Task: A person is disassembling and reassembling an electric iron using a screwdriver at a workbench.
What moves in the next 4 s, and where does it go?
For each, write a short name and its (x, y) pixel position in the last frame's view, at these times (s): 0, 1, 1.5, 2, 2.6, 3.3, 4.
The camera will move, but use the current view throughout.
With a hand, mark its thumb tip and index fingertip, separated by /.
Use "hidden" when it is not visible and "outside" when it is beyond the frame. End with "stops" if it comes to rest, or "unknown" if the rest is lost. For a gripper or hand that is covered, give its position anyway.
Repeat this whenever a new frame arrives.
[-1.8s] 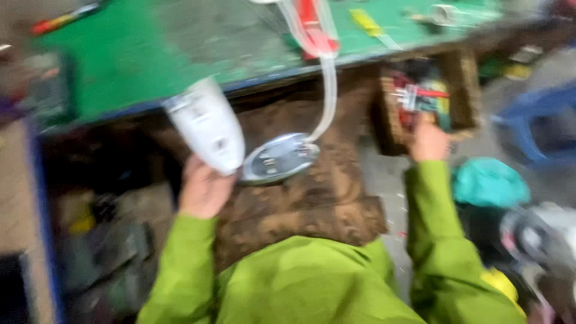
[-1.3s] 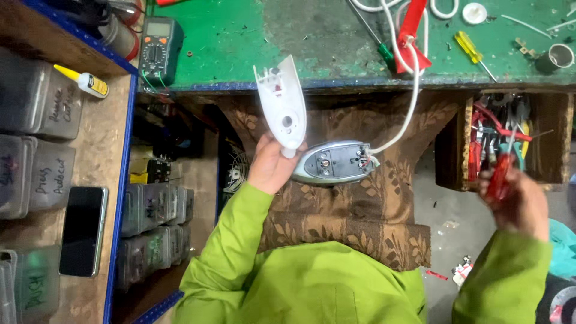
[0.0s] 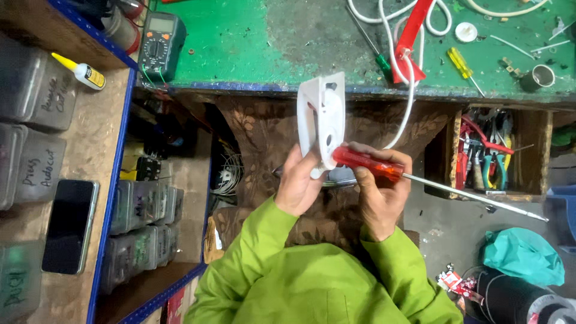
white plastic iron handle housing: (323, 121) (324, 128) (314, 125) (294, 127) (297, 126) (306, 124) (292, 61)
long red-handled screwdriver: (414, 177) (413, 175) (395, 173) (385, 161) (373, 175) (373, 171) (385, 135)
left hand: (326, 146)/(330, 132) (328, 157)/(335, 148) (318, 150)/(319, 139) (309, 158)/(306, 139) (307, 159)/(309, 141) (309, 149)/(308, 143) (272, 76)/(261, 70)
right hand: (357, 167)/(376, 155) (358, 168)/(372, 158) (336, 168)/(355, 155) (329, 162)/(347, 147) (315, 169)/(335, 154) (322, 164)/(340, 151) (384, 160)/(391, 129)

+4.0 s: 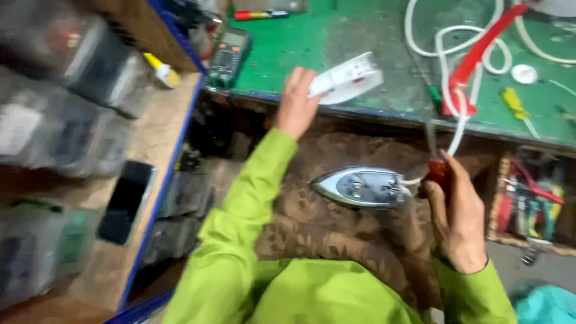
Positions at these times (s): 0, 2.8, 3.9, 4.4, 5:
white plastic iron handle housing: (347, 79) (351, 91) (337, 98) (329, 176) (343, 193)
long red-handled screwdriver: (435, 160) (327, 16) (468, 117) (371, 209) (372, 225)
left hand: (326, 91)/(316, 84) (329, 103)/(329, 77) (320, 115)/(316, 99) (318, 179)/(312, 157) (332, 188)/(328, 171)
right hand: (431, 184)/(442, 155) outside (442, 137)/(472, 89) (358, 205)/(363, 172) (343, 229)/(374, 224)

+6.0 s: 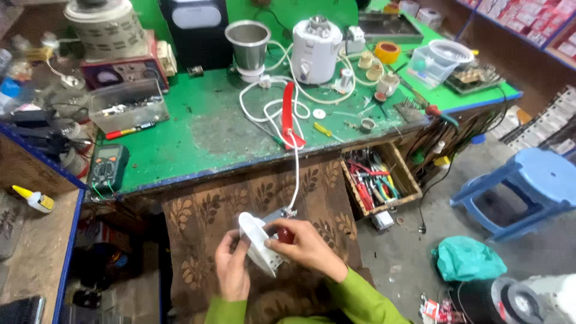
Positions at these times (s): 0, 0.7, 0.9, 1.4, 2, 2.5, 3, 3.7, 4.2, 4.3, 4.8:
white plastic iron handle housing: (260, 244) (266, 241) (267, 243) (266, 245) (265, 246) (266, 253) (269, 252) (255, 249) (245, 243) (243, 241) (231, 242)
long red-handled screwdriver: (285, 236) (296, 231) (293, 231) (293, 233) (348, 242) (321, 247) (319, 246) (326, 226) (314, 219) stops
left hand: (249, 235)/(247, 232) (254, 240)/(251, 230) (251, 237)/(255, 228) (248, 235)/(251, 225) (236, 236)/(256, 212) (245, 241)/(268, 216) (248, 242)/(268, 218) (238, 239)/(244, 226) (232, 233)/(234, 232) (227, 232)/(225, 221) (229, 230)/(237, 215)
right hand: (268, 241)/(267, 232) (275, 236)/(276, 230) (274, 234)/(275, 229) (274, 236)/(275, 231) (435, 235)/(405, 240) (421, 272)/(382, 272) (424, 275)/(383, 279) (357, 230)/(371, 202) (343, 233)/(340, 221) (336, 238)/(335, 218) (337, 225)/(343, 211)

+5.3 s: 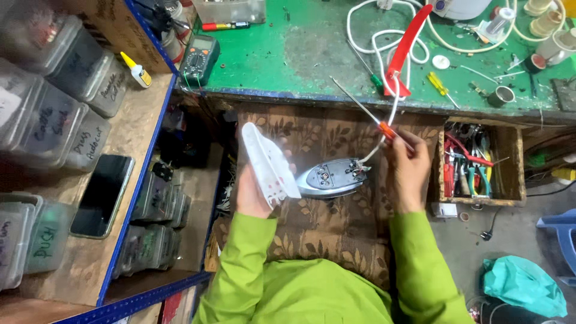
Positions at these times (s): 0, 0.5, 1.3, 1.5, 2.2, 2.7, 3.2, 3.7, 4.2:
white plastic iron handle housing: (269, 167) (273, 136) (272, 154) (279, 160) (327, 163) (328, 167) (328, 163) (325, 168) (303, 154)
long red-handled screwdriver: (378, 123) (390, 128) (449, 165) (446, 169) stops
left hand: (256, 148)/(275, 136) (252, 114)/(278, 104) (255, 142)/(253, 128) (263, 144)/(261, 131) (309, 164)/(296, 148) (319, 185)/(322, 150) (311, 166)/(326, 143) (314, 169)/(324, 146) (300, 169)/(300, 137)
right hand: (398, 138)/(404, 133) (411, 145)/(417, 139) (448, 182)/(447, 173) (429, 181)/(438, 167) (355, 177)/(364, 162) (351, 180)/(352, 172) (358, 171)/(360, 157) (367, 166)/(359, 154) (369, 154)/(370, 144)

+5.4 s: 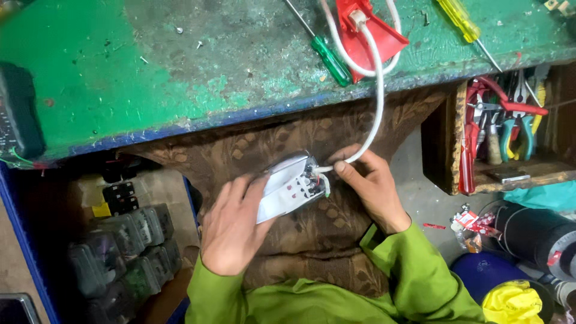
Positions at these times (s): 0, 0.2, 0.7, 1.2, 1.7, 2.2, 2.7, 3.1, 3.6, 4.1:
white plastic iron handle housing: (286, 189) (290, 188) (289, 188) (280, 197) (278, 196) (279, 198) (279, 197) (281, 194) (287, 192) (284, 190)
metal iron base with white cord: (297, 176) (298, 174) (297, 173) (285, 181) (280, 180) (280, 184) (285, 187) (288, 186) (294, 190) (292, 188)
left hand: (276, 214)/(266, 176) (276, 214)/(269, 177) (271, 216)/(264, 177) (264, 222)/(253, 188) (262, 216)/(255, 191) (272, 219)/(256, 193) (276, 222)/(257, 190) (277, 218)/(254, 187) (266, 226)/(256, 194) (264, 215)/(257, 198)
right hand: (337, 163)/(334, 163) (337, 163)/(334, 163) (337, 171)/(331, 158) (338, 223)/(356, 183) (315, 204)/(299, 169) (316, 207)/(296, 169) (321, 203)/(300, 162) (323, 204)/(302, 162) (329, 198)/(312, 150) (327, 199)/(308, 156)

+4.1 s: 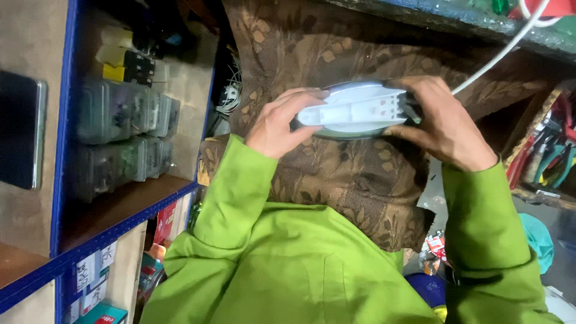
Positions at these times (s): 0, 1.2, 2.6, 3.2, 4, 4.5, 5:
white plastic iron handle housing: (353, 108) (356, 122) (354, 116) (353, 117) (355, 123) (349, 132) (347, 133)
metal iron base with white cord: (356, 113) (355, 105) (354, 98) (354, 100) (359, 131) (346, 148) (344, 148)
left hand: (320, 125)/(324, 103) (328, 139)/(326, 118) (330, 124)/(325, 108) (331, 131)/(325, 111) (329, 143)/(323, 120) (326, 150)/(320, 132) (323, 149)/(326, 127)
right hand: (390, 135)/(395, 84) (390, 141)/(394, 89) (392, 131)/(390, 91) (391, 129)/(390, 85) (393, 144)/(395, 103) (386, 151)/(404, 123) (386, 153)/(395, 119)

